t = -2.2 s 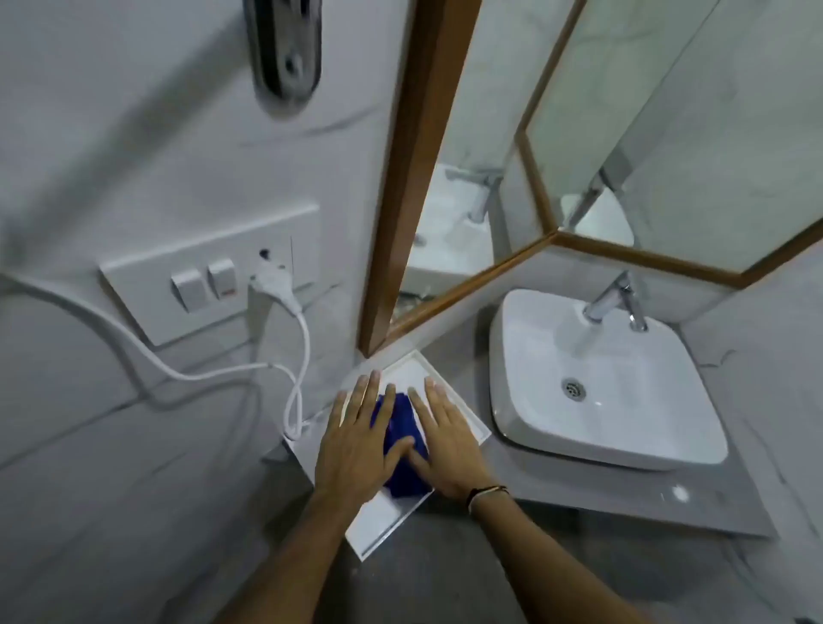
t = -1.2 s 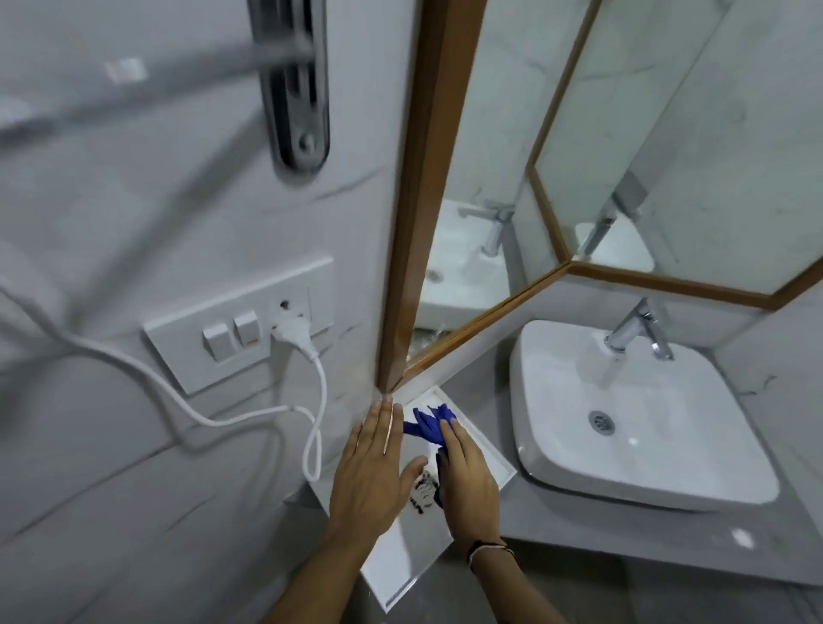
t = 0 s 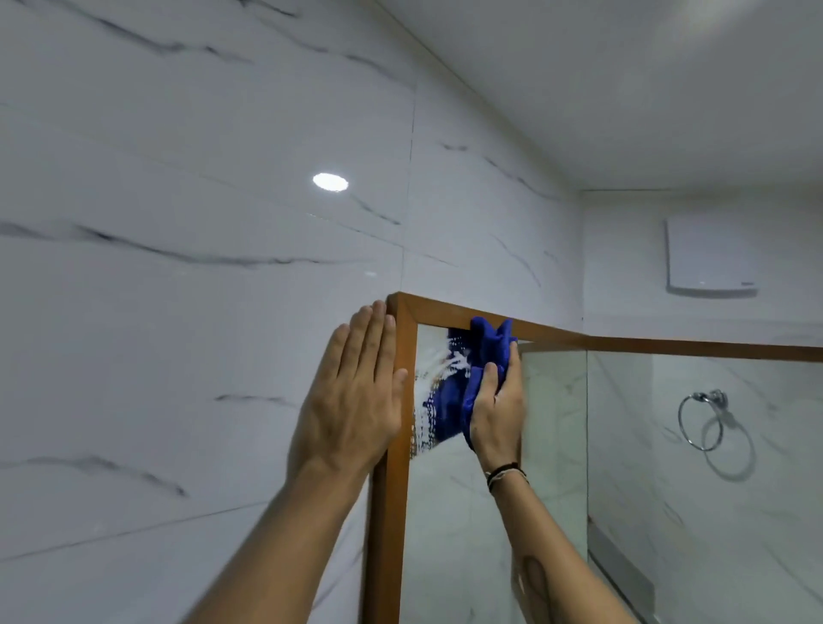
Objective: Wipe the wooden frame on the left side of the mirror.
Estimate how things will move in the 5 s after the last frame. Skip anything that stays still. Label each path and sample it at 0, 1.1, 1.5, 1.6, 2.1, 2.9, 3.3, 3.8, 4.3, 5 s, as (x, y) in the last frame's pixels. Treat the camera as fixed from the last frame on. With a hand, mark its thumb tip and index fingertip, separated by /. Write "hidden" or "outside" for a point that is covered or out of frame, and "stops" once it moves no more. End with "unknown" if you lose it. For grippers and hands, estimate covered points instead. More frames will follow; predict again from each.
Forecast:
blue cloth: (486, 367) (412, 525) (424, 424) (426, 336) (423, 427) (426, 358) (420, 452) (414, 513) (426, 348) (421, 347)
left hand: (402, 369)/(379, 311) (391, 409)/(381, 353) (386, 396)/(378, 350) (381, 380)/(371, 337) (391, 383)/(380, 329) (394, 387)/(378, 335) stops
right hand: (492, 365)/(511, 341) (404, 580)/(423, 521) (412, 448)/(429, 396) (422, 372)/(436, 330) (411, 443)/(428, 392) (420, 410)/(439, 367) (411, 464)/(432, 412) (395, 550)/(429, 494) (426, 374)/(439, 335) (415, 376)/(431, 334)

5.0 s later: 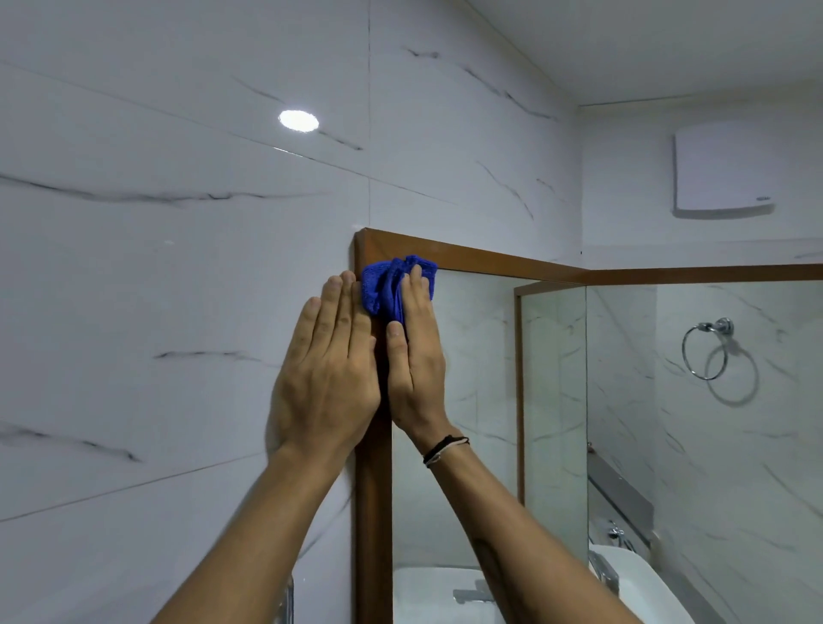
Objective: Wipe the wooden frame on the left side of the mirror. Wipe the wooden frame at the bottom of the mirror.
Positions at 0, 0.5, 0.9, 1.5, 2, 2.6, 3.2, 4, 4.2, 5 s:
blue cloth: (393, 287) (407, 364) (404, 441) (407, 556) (408, 621) outside (405, 574) outside outside outside
left hand: (362, 334)/(344, 282) (367, 345)/(347, 289) (369, 450)/(346, 401) (362, 561)/(345, 518) (362, 564)/(345, 522) (362, 561)/(347, 520) (368, 577)/(348, 533) outside outside outside
right hand: (391, 320)/(407, 274) (405, 403)/(420, 354) (398, 486)/(413, 434) (401, 568)/(417, 511) outside/(408, 591) outside/(406, 623) (396, 616)/(413, 552) outside outside outside

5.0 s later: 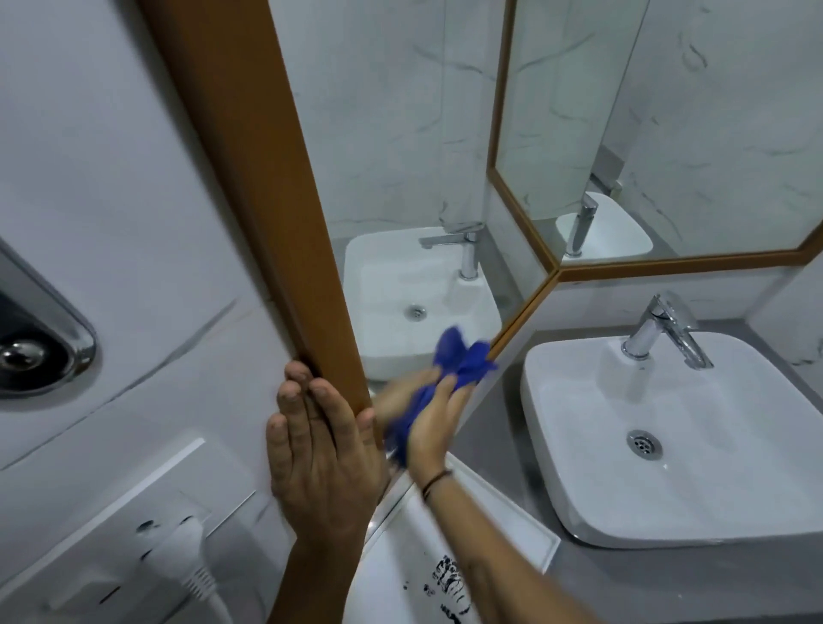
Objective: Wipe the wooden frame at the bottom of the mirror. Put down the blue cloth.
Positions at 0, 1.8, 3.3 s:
blue cloth: (450, 381) (389, 353) (426, 502)
left hand: (367, 408)/(305, 378) (282, 294)/(199, 206) (415, 588)/(381, 540)
right hand: (451, 370)/(471, 343) (360, 405)/(395, 333) (455, 548)/(438, 496)

